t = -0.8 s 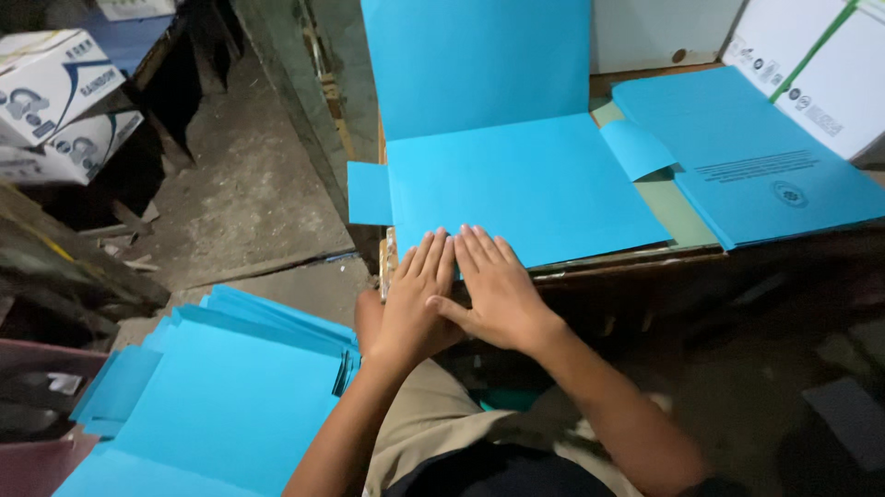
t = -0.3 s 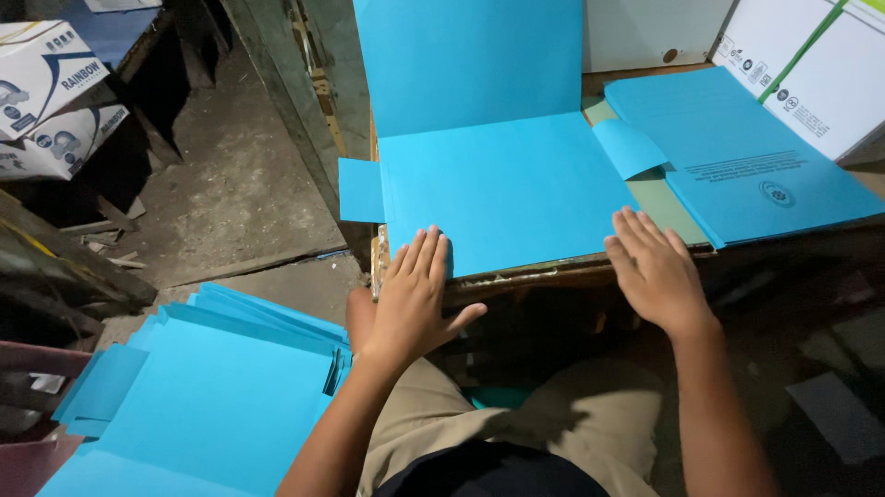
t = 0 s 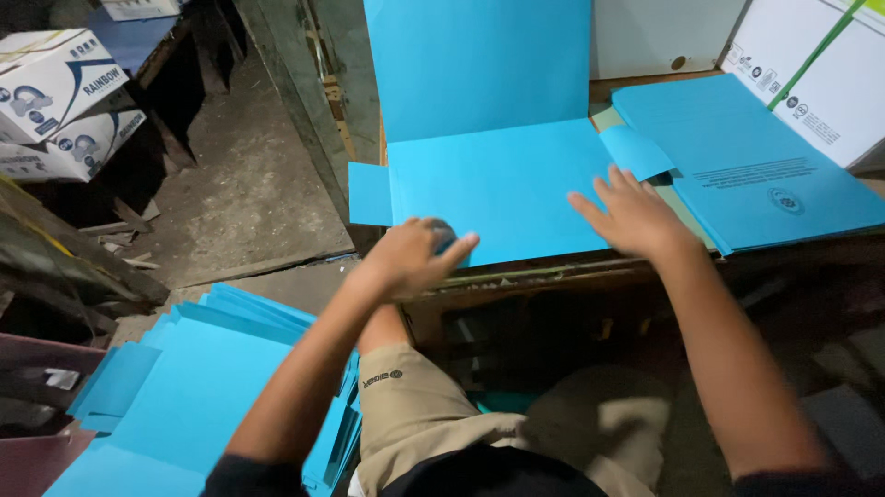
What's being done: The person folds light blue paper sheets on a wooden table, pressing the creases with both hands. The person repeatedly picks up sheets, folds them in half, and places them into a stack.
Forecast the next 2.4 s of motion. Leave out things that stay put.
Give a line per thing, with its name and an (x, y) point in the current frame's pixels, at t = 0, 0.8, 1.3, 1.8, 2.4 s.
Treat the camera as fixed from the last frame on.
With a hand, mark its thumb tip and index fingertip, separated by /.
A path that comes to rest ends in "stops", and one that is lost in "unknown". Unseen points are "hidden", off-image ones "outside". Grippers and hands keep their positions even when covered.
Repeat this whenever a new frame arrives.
light blue paper folder sheet with side tabs: (492, 146) (488, 146) (451, 218) (456, 266) (436, 273)
left hand: (482, 241)/(458, 245) (446, 206)/(412, 176) (477, 352)/(439, 301) (361, 201)/(328, 193) (273, 232)/(244, 214)
right hand: (567, 196)/(599, 183) (559, 170)/(593, 149) (550, 187)/(579, 165) (536, 220)/(553, 177) (584, 232)/(630, 244)

